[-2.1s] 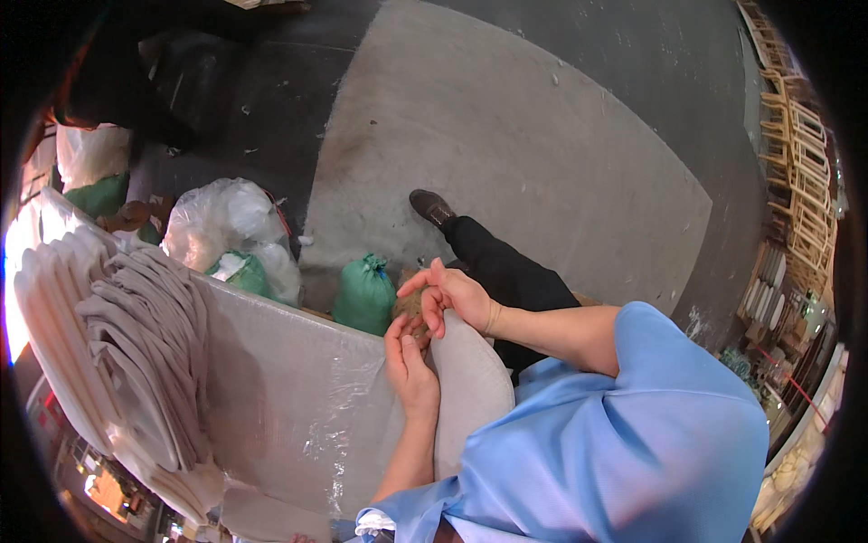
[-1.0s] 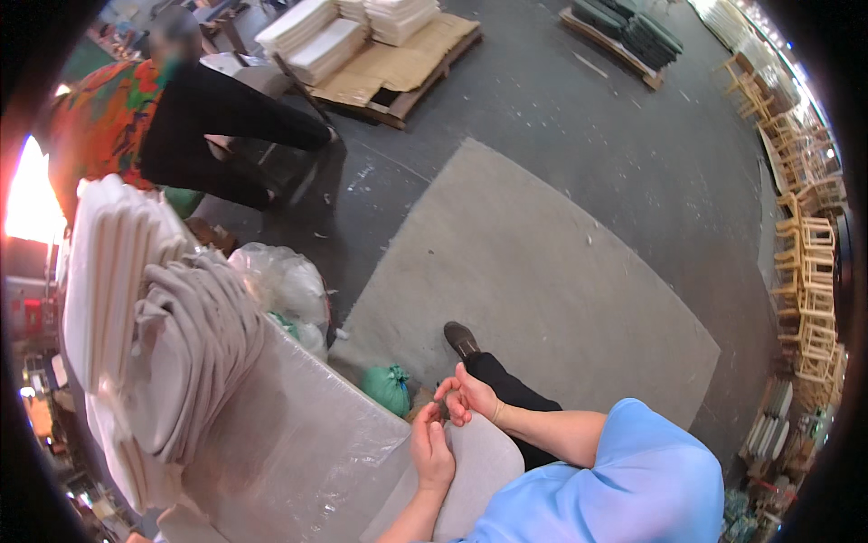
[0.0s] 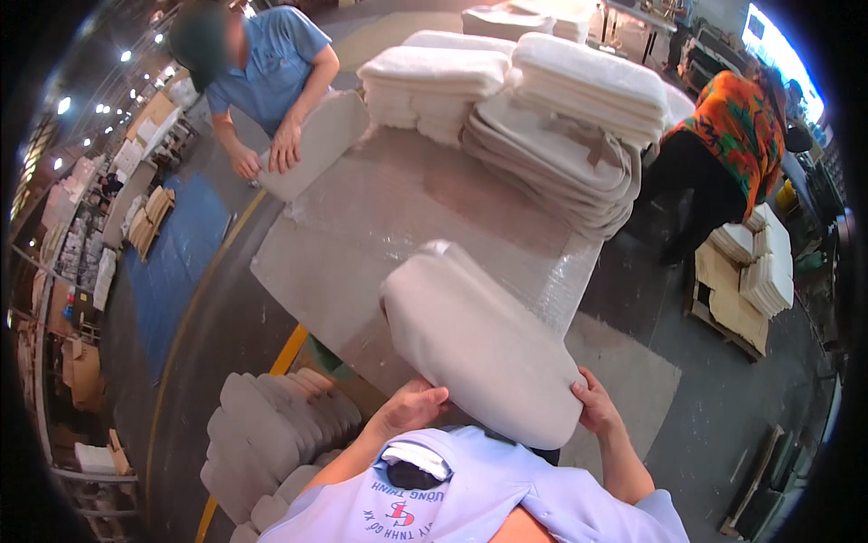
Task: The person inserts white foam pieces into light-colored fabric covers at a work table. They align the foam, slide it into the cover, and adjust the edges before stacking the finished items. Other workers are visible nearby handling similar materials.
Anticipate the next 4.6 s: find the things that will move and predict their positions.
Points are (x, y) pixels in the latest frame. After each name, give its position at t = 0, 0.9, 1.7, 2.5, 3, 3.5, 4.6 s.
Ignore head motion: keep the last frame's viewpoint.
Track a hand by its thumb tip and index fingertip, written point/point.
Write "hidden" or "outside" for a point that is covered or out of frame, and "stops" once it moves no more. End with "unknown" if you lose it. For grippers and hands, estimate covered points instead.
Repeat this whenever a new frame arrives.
foam-padded panel in light gray fabric cover: (477, 346) (478, 363) (515, 391) (524, 402) (524, 402) (526, 402) (501, 385)
left hand: (446, 392)/(457, 363) (455, 380)/(458, 337) (508, 411)/(542, 357) (552, 398)/(571, 390) (550, 395)/(569, 387) (550, 394)/(567, 390) (544, 395)/(543, 382)
right hand: (573, 382)/(568, 366) (526, 370)/(526, 359) (535, 396)/(535, 393) (548, 397)/(548, 395) (545, 397)/(547, 395) (545, 394)/(542, 392) (541, 393)/(533, 392)

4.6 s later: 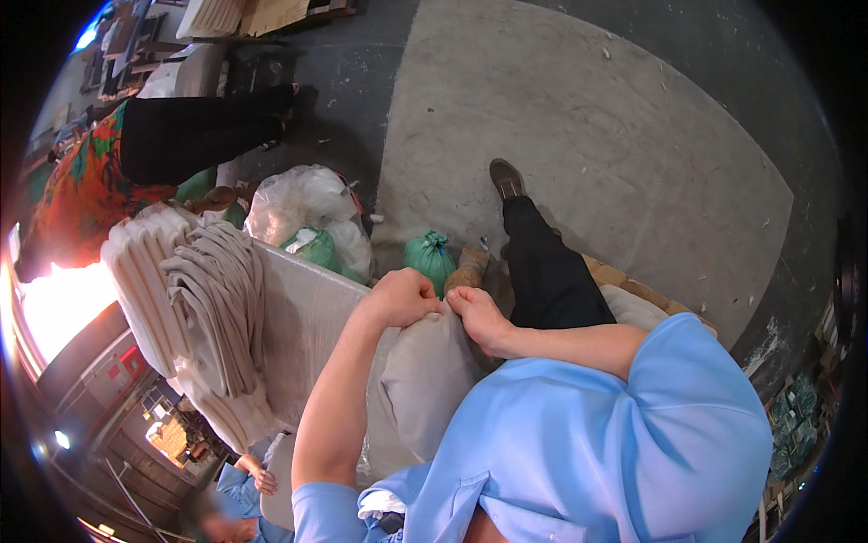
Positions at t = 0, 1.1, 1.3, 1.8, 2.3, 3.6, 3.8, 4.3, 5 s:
foam-padded panel in light gray fabric cover: (429, 380) (506, 308) (511, 289) (503, 277) (520, 306) (440, 349) (449, 352) (467, 343) (466, 332)
left hand: (439, 308)/(426, 307) (465, 233)/(467, 241) (461, 240)/(465, 244) (455, 238)/(457, 233) (452, 241)/(456, 242) (374, 266)/(395, 249) (372, 263)/(393, 246) (417, 307)/(424, 297) (447, 371)/(439, 367)
right hand: (446, 291)/(444, 309) (467, 247)/(463, 253) (470, 250)/(468, 258) (461, 242)/(461, 250) (463, 260)/(462, 269) (422, 251)/(431, 294) (429, 242)/(436, 289) (439, 233)/(451, 267) (398, 251)/(413, 255)

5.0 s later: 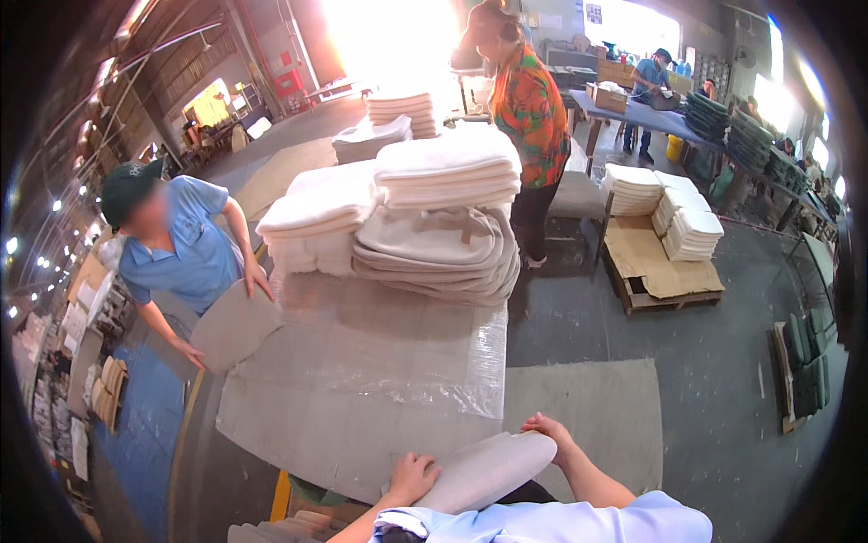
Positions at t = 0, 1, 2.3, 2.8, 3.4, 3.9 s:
foam-padded panel in light gray fabric cover: (481, 472) (466, 462) (460, 468) (446, 476) stops
left hand: (441, 468)/(434, 459) (421, 460)/(412, 467) (407, 464)/(412, 480) (402, 483)/(399, 500) (398, 480)/(394, 485) (400, 522)/(413, 512)
right hand: (535, 412)/(525, 421) (480, 380)/(483, 384) (433, 407)/(444, 417) (428, 404)/(440, 413) (429, 400)/(437, 404) (490, 376)/(489, 385)

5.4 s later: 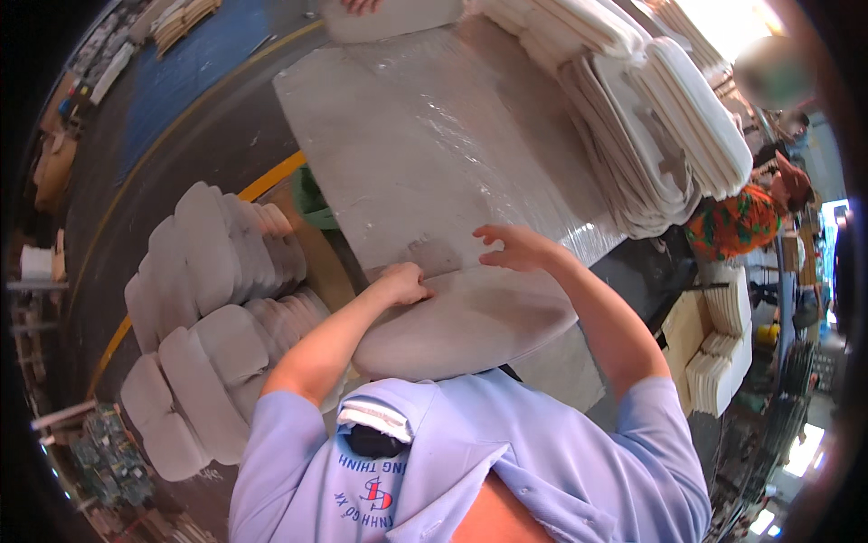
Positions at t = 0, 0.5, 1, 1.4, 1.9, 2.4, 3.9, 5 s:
foam-padded panel in light gray fabric cover: (464, 320) (465, 317) (468, 317) (469, 311) (470, 314) (475, 318) (466, 306) (445, 298)
left hand: (432, 293)/(417, 288) (423, 261)/(413, 263) (420, 258)/(414, 260) (381, 267)/(375, 254) (382, 339)/(349, 316) (369, 328)/(350, 313) (349, 296)/(364, 292) (343, 276)/(362, 279)
right hand: (482, 264)/(475, 243) (485, 247)/(487, 249) (482, 248)/(484, 249) (530, 227)/(527, 223) (541, 285)/(558, 284) (535, 274)/(557, 292) (535, 261)/(534, 268) (505, 291)/(495, 253)

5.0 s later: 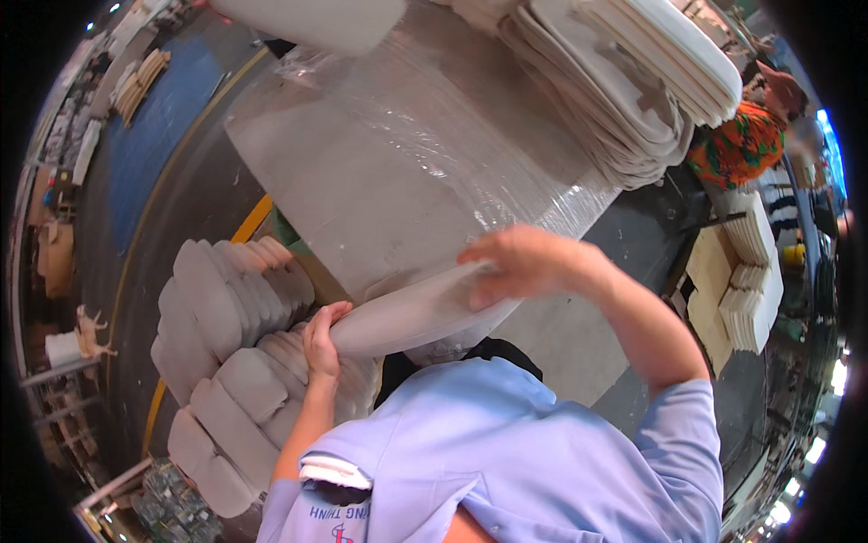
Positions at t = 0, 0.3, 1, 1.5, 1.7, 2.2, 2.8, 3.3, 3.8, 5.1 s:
foam-padded panel in light gray fabric cover: (423, 310) (420, 310) (437, 276) (431, 248) (405, 252) (419, 242) (421, 241) (440, 246) (441, 232) (439, 218)
left hand: (324, 306)/(345, 303) (326, 301)/(347, 297) (308, 277)/(329, 259) (307, 152)/(337, 149) (310, 143)/(339, 148) (305, 137)/(334, 138) (354, 108)/(378, 118) (349, 113)/(383, 118) (359, 115)/(393, 116) (357, 88)/(403, 100)
right hand: (478, 295)/(461, 254) (473, 320)/(452, 277) (576, 230)/(558, 225) (537, 297)/(513, 279) (487, 288)/(486, 257) (508, 260)/(505, 237) (469, 283)/(456, 283) (403, 139)/(397, 124) (386, 114)/(382, 116) (372, 116)/(363, 119)

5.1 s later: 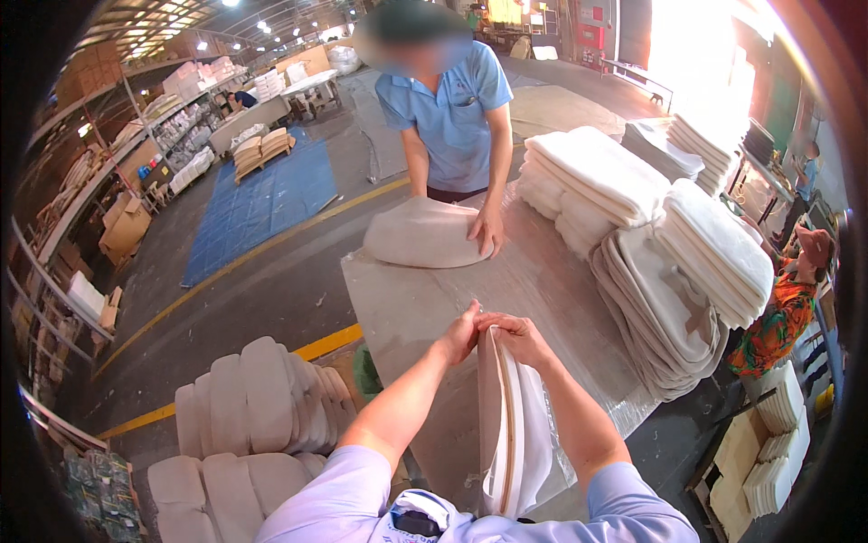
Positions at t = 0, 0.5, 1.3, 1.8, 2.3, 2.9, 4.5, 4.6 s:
foam-padded panel in light gray fabric cover: (513, 418) (506, 423) (511, 427) (509, 432) (494, 433) (515, 436) (524, 444) (519, 443)
left hand: (475, 294)/(505, 313) (510, 285)/(535, 311) (484, 334)/(501, 343) (478, 314)/(493, 331) (357, 391)/(375, 392) (472, 506)/(475, 466) (557, 360)/(558, 359) (552, 359)/(554, 356)
right hand: (485, 327)/(477, 326) (491, 336)/(486, 339) (504, 347)/(499, 352) (506, 367)/(501, 353) (601, 462)/(579, 454) (601, 336)/(585, 338) (581, 359)/(566, 367) (583, 345)/(569, 345)

